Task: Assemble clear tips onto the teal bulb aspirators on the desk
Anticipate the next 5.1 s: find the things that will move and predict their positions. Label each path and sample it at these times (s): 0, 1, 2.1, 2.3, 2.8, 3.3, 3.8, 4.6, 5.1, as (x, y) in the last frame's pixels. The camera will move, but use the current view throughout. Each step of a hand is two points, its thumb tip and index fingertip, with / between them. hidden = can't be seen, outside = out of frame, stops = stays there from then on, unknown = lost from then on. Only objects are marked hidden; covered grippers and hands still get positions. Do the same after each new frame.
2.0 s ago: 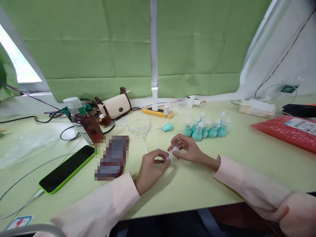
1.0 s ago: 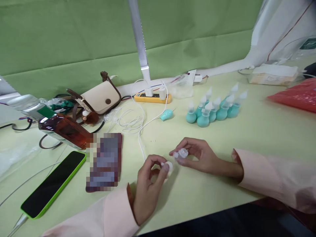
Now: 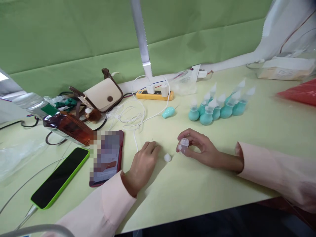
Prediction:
clear plastic connector tube: (184, 145) (185, 156) (184, 170) (184, 169) (183, 168) (183, 168) (183, 168) (182, 173) (183, 162)
left hand: (152, 152)/(161, 149) (148, 145)/(148, 138) (178, 178)/(179, 177) (176, 178)/(180, 177) (173, 177)/(180, 176) (173, 176)/(178, 172) (169, 179)/(180, 174) (170, 187)/(179, 180) (168, 181)/(179, 161)
right hand: (181, 150)/(180, 142) (183, 162)/(181, 154) (184, 183)/(184, 168) (184, 184)/(185, 170) (182, 180)/(186, 169) (182, 181)/(186, 168) (182, 180)/(187, 169) (181, 186)/(185, 172) (180, 171)/(188, 162)

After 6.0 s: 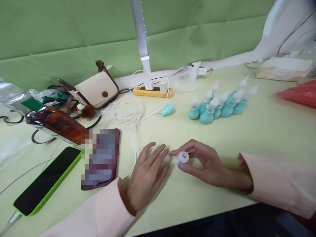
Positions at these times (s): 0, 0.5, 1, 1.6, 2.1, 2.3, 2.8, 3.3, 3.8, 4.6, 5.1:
teal rubber bulb: (167, 110) (167, 110) (167, 110) (167, 110) (163, 113) (161, 113) (160, 162) (157, 172) (162, 177) (164, 179) (164, 179)
clear plastic connector tube: (183, 158) (181, 162) (180, 156) (188, 118) (166, 104) (166, 106) (178, 142) (183, 159) (185, 170) stops
translucent white cone tip: (167, 159) (168, 160) (164, 158) (161, 157) (154, 149) (151, 146) stops
left hand: (166, 166)/(171, 152) (162, 166)/(168, 161) (160, 161)/(161, 156) (161, 160)/(167, 155) (150, 149)/(153, 144) (153, 150)/(154, 144) (164, 167)/(157, 150) (166, 174)/(164, 160) (175, 183)/(173, 171) (176, 184)/(172, 174) (177, 182)/(173, 172)
right hand: (181, 166)/(180, 155) (179, 168)/(171, 158) (179, 163)/(174, 153) (187, 121)/(177, 118) (169, 111)/(166, 111) (166, 112)/(166, 113) (167, 164)/(159, 153) (182, 167)/(177, 154) (186, 178)/(185, 173) (187, 183)/(184, 176) (183, 180)/(181, 175)

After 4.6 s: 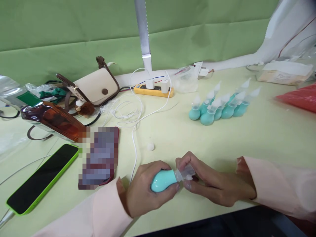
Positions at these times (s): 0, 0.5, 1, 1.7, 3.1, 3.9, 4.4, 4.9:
teal rubber bulb: (163, 180) (164, 180) (164, 179) (170, 189) (163, 179) (161, 177) (162, 180) (151, 190)
clear plastic connector tube: (185, 173) (184, 172) (184, 172) (187, 185) (182, 176) (176, 171) (175, 172) (174, 174)
left hand: (176, 185)/(171, 175) (177, 183)/(173, 173) (178, 183)/(174, 174) (183, 196)/(182, 181) (179, 187)/(175, 182) (177, 181)/(172, 174) (176, 181)/(174, 171) (170, 188)/(169, 171)
right hand: (187, 185)/(184, 177) (183, 181)/(181, 176) (183, 178)/(183, 175) (179, 166)/(169, 174) (181, 178)/(192, 176) (174, 164)/(188, 176) (172, 163)/(184, 177) (153, 154)/(144, 141)

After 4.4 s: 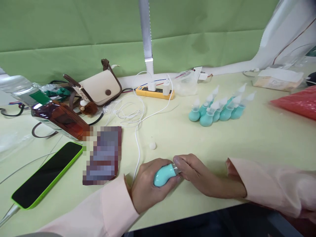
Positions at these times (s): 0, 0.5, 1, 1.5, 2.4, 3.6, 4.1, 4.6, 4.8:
teal rubber bulb: (164, 175) (157, 180) (154, 173) (155, 171) (159, 174) (173, 152) (184, 122) stops
clear plastic connector tube: (177, 169) (176, 170) (170, 162) (173, 160) (176, 165) (185, 138) (189, 115) (186, 114) (186, 114)
translucent white cone tip: (153, 145) (153, 145) (169, 139) (183, 155) (185, 163) (195, 132) (191, 111) (187, 108) (187, 108)
left hand: (177, 177)/(175, 168) (173, 182)/(172, 165) (168, 172)/(166, 160) (169, 171)/(169, 161) (173, 174)/(174, 170) (167, 168)/(167, 149) (150, 154)/(158, 151) (154, 148)/(160, 150) (158, 154)/(163, 157)
right hand: (174, 159)/(185, 173) (155, 151)/(147, 140) (171, 142)/(168, 138) (188, 158)/(180, 153) (190, 168)/(188, 170) (187, 142)/(187, 140) (186, 121)/(194, 125) unknown

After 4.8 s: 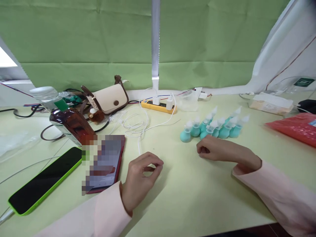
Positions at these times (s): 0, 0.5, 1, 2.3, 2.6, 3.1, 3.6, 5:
teal rubber bulb: (185, 136) (185, 136) (185, 136) (185, 136) (185, 136) (185, 136) (185, 136) (157, 181)
clear plastic connector tube: (188, 129) (188, 129) (188, 129) (188, 129) (188, 129) (188, 129) (188, 129) (165, 169)
left hand: (160, 166)/(166, 169) (172, 175)/(172, 173) (168, 171)/(166, 166) (171, 196)/(181, 195) (172, 198)/(181, 196) (167, 233)/(161, 206) outside (167, 180)/(161, 183)
right hand: (204, 153)/(204, 157) (175, 173)/(172, 175) (171, 172)/(165, 171) (145, 127)/(146, 125) (151, 122)/(152, 120) (176, 128)/(173, 121) (189, 128)/(190, 120) (172, 159)/(179, 159)

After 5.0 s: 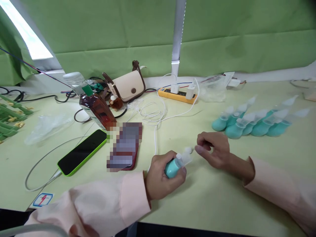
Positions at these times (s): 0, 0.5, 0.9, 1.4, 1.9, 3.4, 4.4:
teal rubber bulb: (172, 169) (180, 176) (181, 179) (183, 171) (186, 189) (169, 142) (169, 142)
clear plastic connector tube: (183, 159) (189, 170) (191, 171) (193, 165) (221, 127) (195, 133) (195, 133)
teal bulb aspirator with clear tip: (220, 123) (220, 123) (220, 123) (220, 123) (220, 123) (225, 115) (184, 175)
left hand: (185, 170)/(179, 172) (192, 178)/(188, 178) (196, 183)/(193, 179) (199, 178)/(190, 178) (201, 191)/(196, 189) (183, 175)/(192, 172) (196, 184)/(195, 175)
right hand: (191, 150)/(199, 151) (183, 165)/(201, 175) (183, 160)/(200, 177) (187, 160)/(208, 171) (208, 121)/(224, 135) (236, 108)/(248, 109) (190, 148)/(209, 163)

